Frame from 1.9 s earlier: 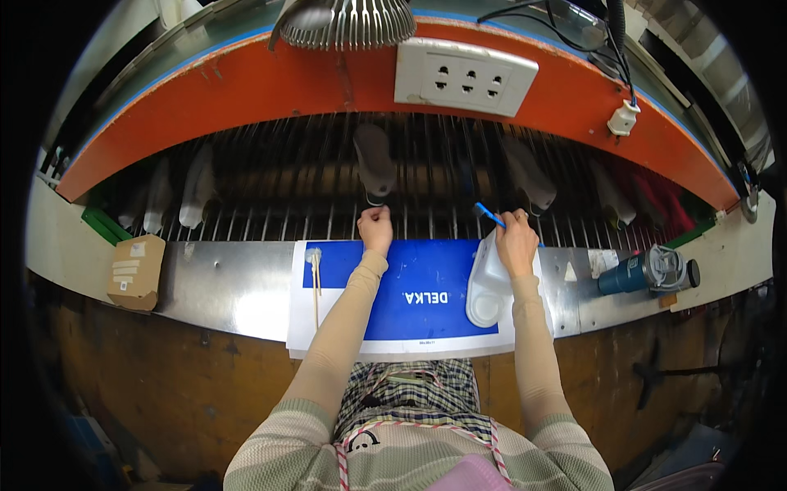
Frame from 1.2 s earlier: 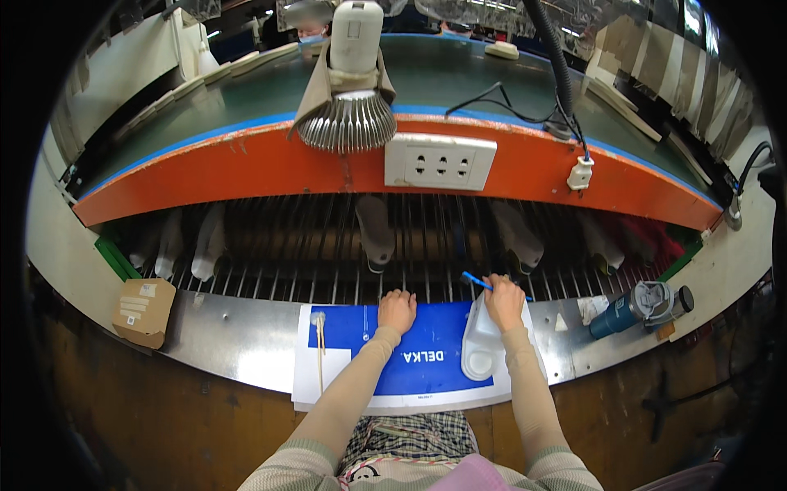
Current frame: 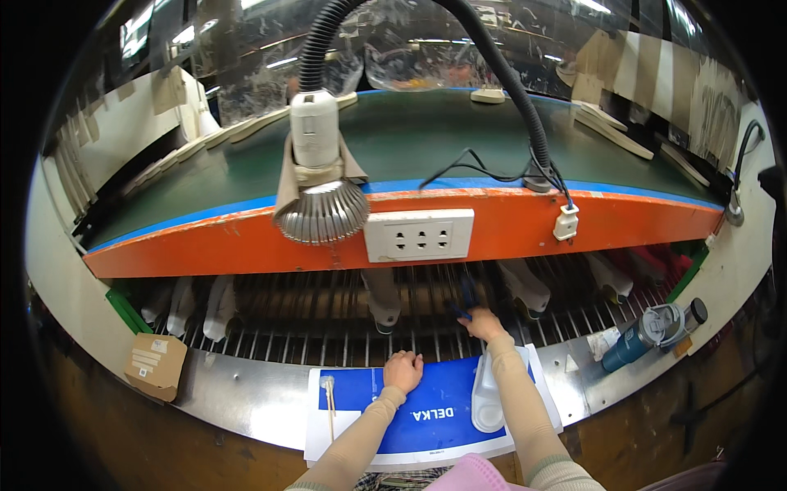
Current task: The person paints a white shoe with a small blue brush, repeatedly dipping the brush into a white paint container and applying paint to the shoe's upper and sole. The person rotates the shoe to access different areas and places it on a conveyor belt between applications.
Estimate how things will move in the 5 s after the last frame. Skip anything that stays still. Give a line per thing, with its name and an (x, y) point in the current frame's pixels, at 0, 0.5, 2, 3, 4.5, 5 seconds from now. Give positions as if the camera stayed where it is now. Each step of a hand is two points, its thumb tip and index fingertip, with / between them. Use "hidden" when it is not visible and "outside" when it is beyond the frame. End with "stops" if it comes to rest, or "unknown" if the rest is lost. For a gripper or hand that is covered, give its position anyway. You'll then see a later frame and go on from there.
small blue brush: (467, 317) (462, 325) (468, 324) (469, 319) (453, 312) (450, 320)
right hand: (459, 321)/(466, 320) (461, 332)/(463, 325) (476, 334)/(468, 332) (467, 324)/(467, 318) (453, 317)/(448, 318) (454, 325)/(450, 321)

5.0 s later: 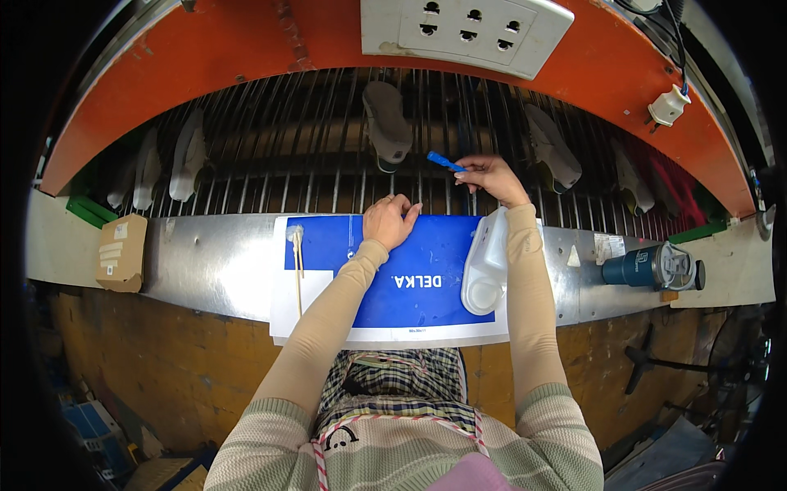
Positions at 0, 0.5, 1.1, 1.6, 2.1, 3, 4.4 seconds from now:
small blue brush: (455, 167) (451, 174) (448, 177) (447, 175) (461, 170) (469, 172) (494, 178)
left hand: (416, 205)/(405, 210) (436, 174)/(437, 171) (433, 176)/(434, 175) (432, 180)/(435, 179) (431, 226)/(421, 214) (446, 212)/(440, 211) (200, 180)/(170, 191)
right hand: (459, 175)/(454, 169) (456, 182)/(449, 176) (453, 183)/(446, 177) (454, 182)/(449, 176) (455, 181)/(458, 181) (464, 183)/(465, 184) (479, 182)/(484, 185)

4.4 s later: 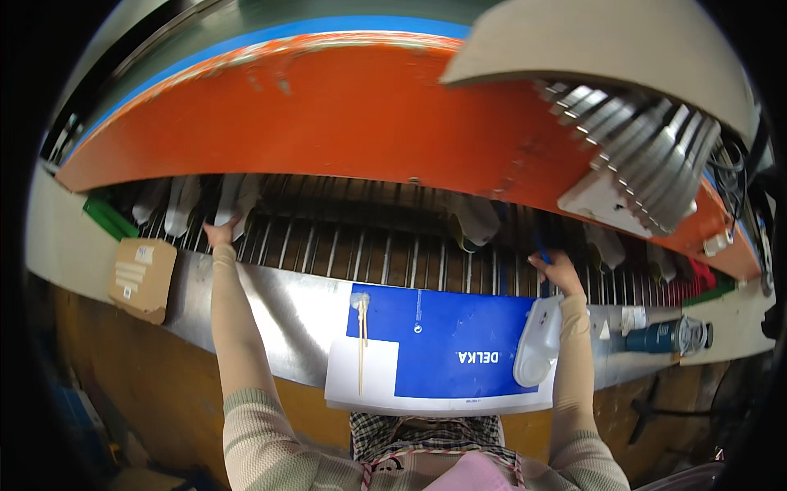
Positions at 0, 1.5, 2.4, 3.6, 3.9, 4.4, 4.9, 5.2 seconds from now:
small blue brush: (545, 258) (503, 399) (532, 391) (541, 377) (530, 381) (534, 385) (567, 332) (572, 333)
white shoe on a green last: (236, 200) (501, 414) (358, 323) (307, 305) (358, 349) (481, 401) (647, 463) (646, 474)
left hand: (240, 216)/(204, 219) (434, 379)/(450, 320) (333, 338)/(327, 310) (269, 391)/(269, 282) (298, 343)/(307, 275) (387, 320)/(392, 284) (485, 379)/(494, 378) (479, 380)/(497, 389)
right hand: (531, 261)/(534, 263) (483, 401)/(464, 393) (542, 399)/(540, 395) (540, 382)/(544, 379) (535, 387)/(536, 384) (540, 388)/(535, 389) (563, 353)/(566, 340) (571, 346)/(583, 335)

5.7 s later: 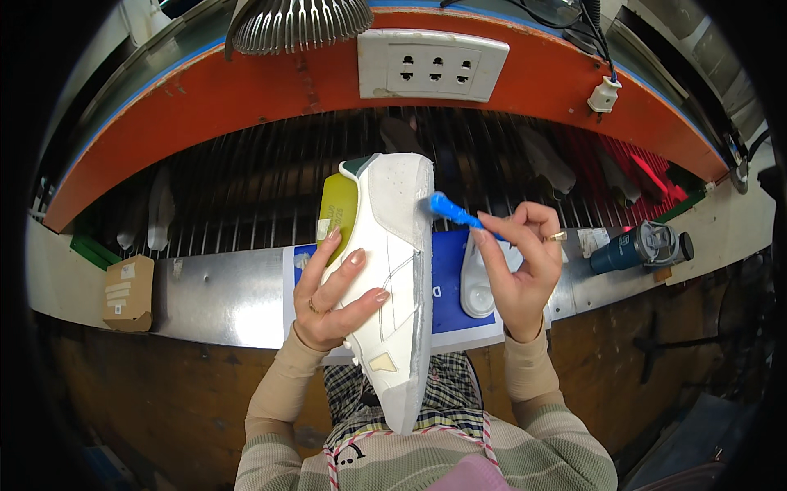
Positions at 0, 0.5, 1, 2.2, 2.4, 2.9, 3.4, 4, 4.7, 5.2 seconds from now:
small blue brush: (470, 220) (470, 199) (469, 231) (460, 263) (468, 248) (475, 238) (473, 277) (457, 319) (467, 276) (467, 292)
white shoe on a green last: (386, 282) (386, 285) (391, 284) (396, 273) (398, 276) (401, 281) (398, 280) (400, 271) (390, 266) (391, 264)
left hand: (380, 289)/(385, 290) (379, 291)/(383, 293) (384, 288)/(383, 285) (396, 272)/(395, 258) (397, 278)/(398, 266) (396, 280)/(399, 272) (394, 278)/(396, 268) (404, 269)/(391, 246) (391, 267)/(393, 249) (389, 262)/(392, 244)
right hand: (476, 230)/(485, 212) (478, 210)/(484, 193) (478, 238)/(483, 221) (461, 278)/(468, 264) (470, 262)/(480, 248) (482, 249)/(489, 233) (485, 281)/(488, 266) (455, 320)/(462, 301) (475, 287)/(481, 271) (478, 299)/(482, 284)

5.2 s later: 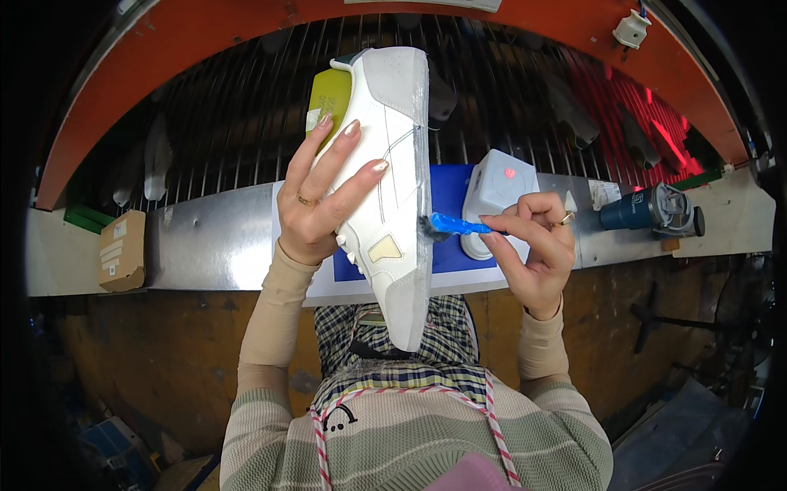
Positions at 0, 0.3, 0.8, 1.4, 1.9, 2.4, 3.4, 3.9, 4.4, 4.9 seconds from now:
small blue brush: (470, 227) (470, 249) (475, 202) (469, 248) (456, 226) (459, 194) (475, 246) (475, 240) (462, 253) (517, 248)
white shoe on a green last: (384, 190) (383, 188) (386, 188) (379, 174) (371, 172) (379, 185) (382, 202) (390, 233) (386, 249) (386, 205)
left hand: (383, 190)/(384, 165) (383, 185)/(383, 158) (385, 185)/(387, 158) (372, 157)/(367, 115) (359, 159)/(359, 119) (366, 174)/(370, 134) (362, 192)/(364, 143) (370, 249)/(379, 198) (356, 292)/(376, 246) (368, 261)/(354, 200)
right hand: (482, 236)/(487, 219) (481, 252)/(486, 234) (486, 216)/(493, 199) (472, 268)/(476, 250) (467, 243)/(475, 227) (473, 212)/(480, 195) (479, 254)/(488, 230) (479, 247)/(489, 217) (469, 255)/(475, 234) (522, 254)/(528, 250)

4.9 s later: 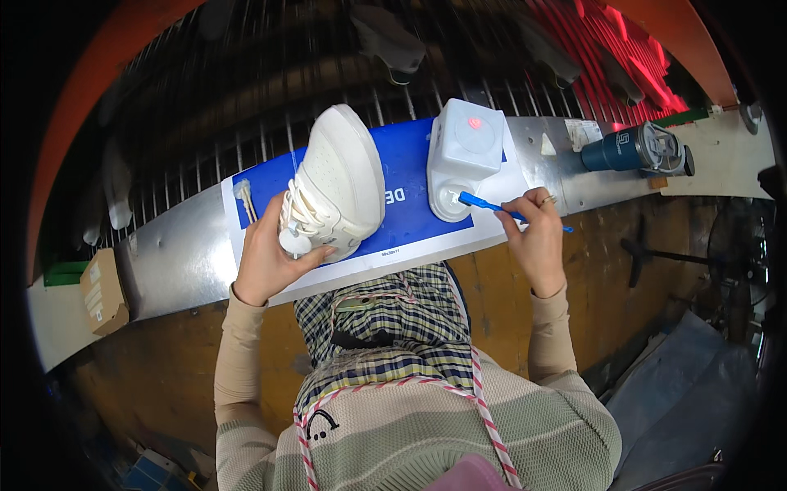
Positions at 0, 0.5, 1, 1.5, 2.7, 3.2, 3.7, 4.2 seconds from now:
small blue brush: (494, 206) (480, 209) (463, 199) (418, 135) (434, 78) (437, 166) (397, 68) (412, 176)
white shoe on a green last: (337, 184) (327, 177) (329, 186) (357, 193) (349, 213) (340, 213) (348, 201) (337, 204)
left hand: (330, 250)/(301, 187) (329, 240)/(285, 172) (319, 227)/(284, 159) (358, 258)/(317, 160) (349, 293)/(309, 181) (339, 292)/(298, 176) (327, 255)/(309, 159) (318, 232)/(282, 152)
right hand: (500, 212)/(506, 206) (482, 215)/(486, 212) (471, 200)/(462, 200) (422, 155)/(431, 134) (450, 93)/(459, 67) (447, 169)/(454, 144) (410, 106)/(411, 90) (423, 199)/(429, 177)

